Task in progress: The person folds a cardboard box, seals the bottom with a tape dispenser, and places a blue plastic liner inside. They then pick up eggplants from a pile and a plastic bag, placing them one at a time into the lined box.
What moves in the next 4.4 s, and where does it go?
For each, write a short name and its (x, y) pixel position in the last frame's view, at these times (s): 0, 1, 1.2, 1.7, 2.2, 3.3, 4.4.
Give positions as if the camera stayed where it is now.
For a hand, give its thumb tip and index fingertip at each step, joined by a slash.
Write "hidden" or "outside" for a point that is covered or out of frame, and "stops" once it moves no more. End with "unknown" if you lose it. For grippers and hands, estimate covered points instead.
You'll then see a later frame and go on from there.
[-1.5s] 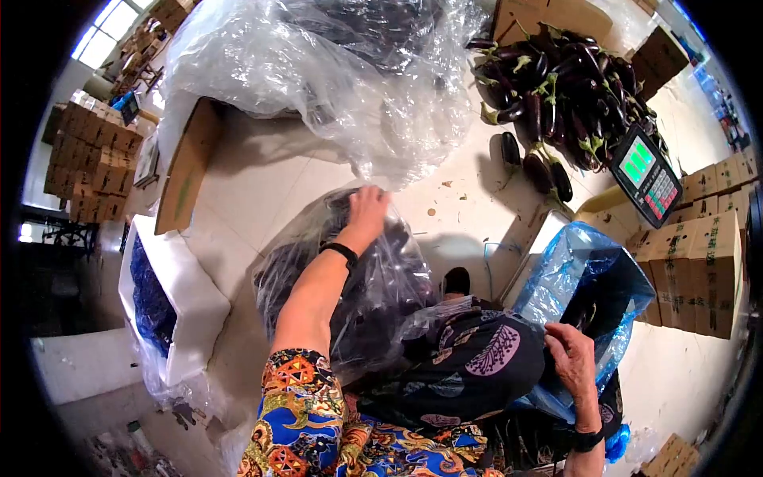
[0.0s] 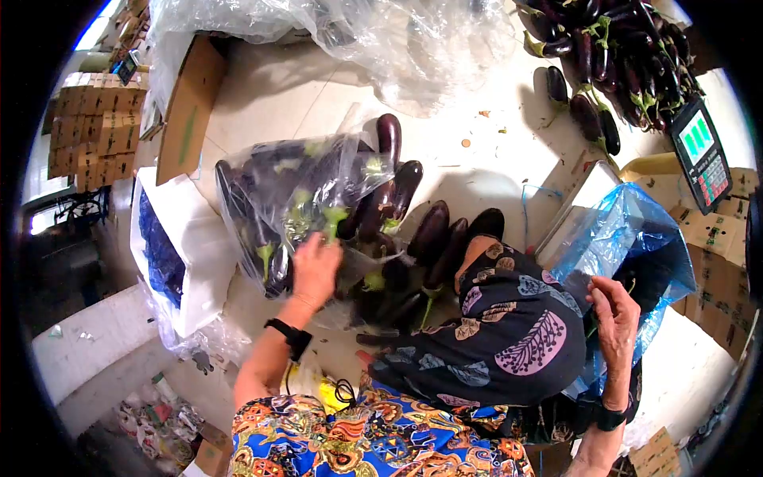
clear plastic bag of eggplants: (298, 209) (285, 211) (285, 211) (285, 211) (285, 211) (285, 211) (280, 218)
plump purple eggplant: (429, 231) (429, 231) (429, 231) (432, 226) (438, 213) (591, 281) (608, 297)
left hand: (330, 265)/(335, 245) (370, 273)/(358, 250) (376, 283)/(359, 262) (442, 242)/(425, 212) (404, 193)/(427, 200) (405, 254)/(399, 242) (299, 219)/(291, 205)
right hand: (600, 292)/(596, 282) (611, 344)/(616, 332) (606, 342)/(612, 329) (606, 348)/(618, 329) (606, 345)/(616, 329) (591, 310)/(629, 286) (594, 310)/(624, 286)

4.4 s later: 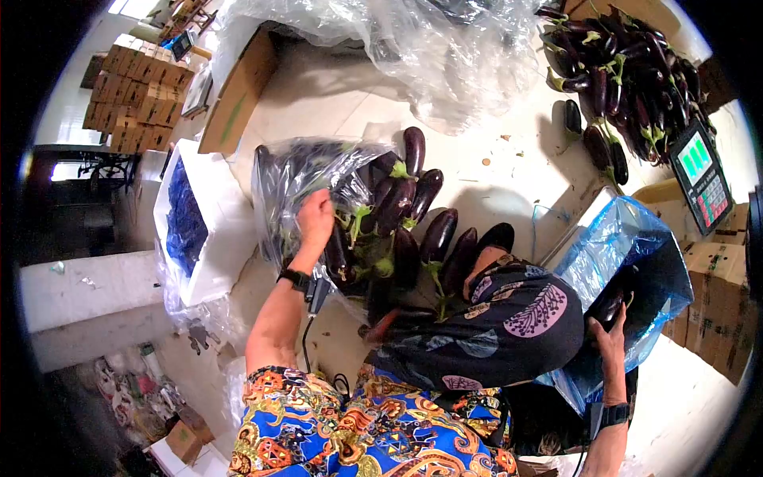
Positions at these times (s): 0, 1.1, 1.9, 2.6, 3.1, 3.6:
left hand: (330, 204)/(324, 191) (389, 308)/(395, 297) (374, 398)/(386, 378) (335, 393)/(348, 379) (405, 390)/(412, 361) (420, 371)/(422, 333)
right hand: (594, 321)/(624, 301) (599, 336)/(617, 317) (419, 414)/(430, 391) (374, 437)/(368, 431) (388, 445)/(392, 442) (409, 436)/(404, 431)

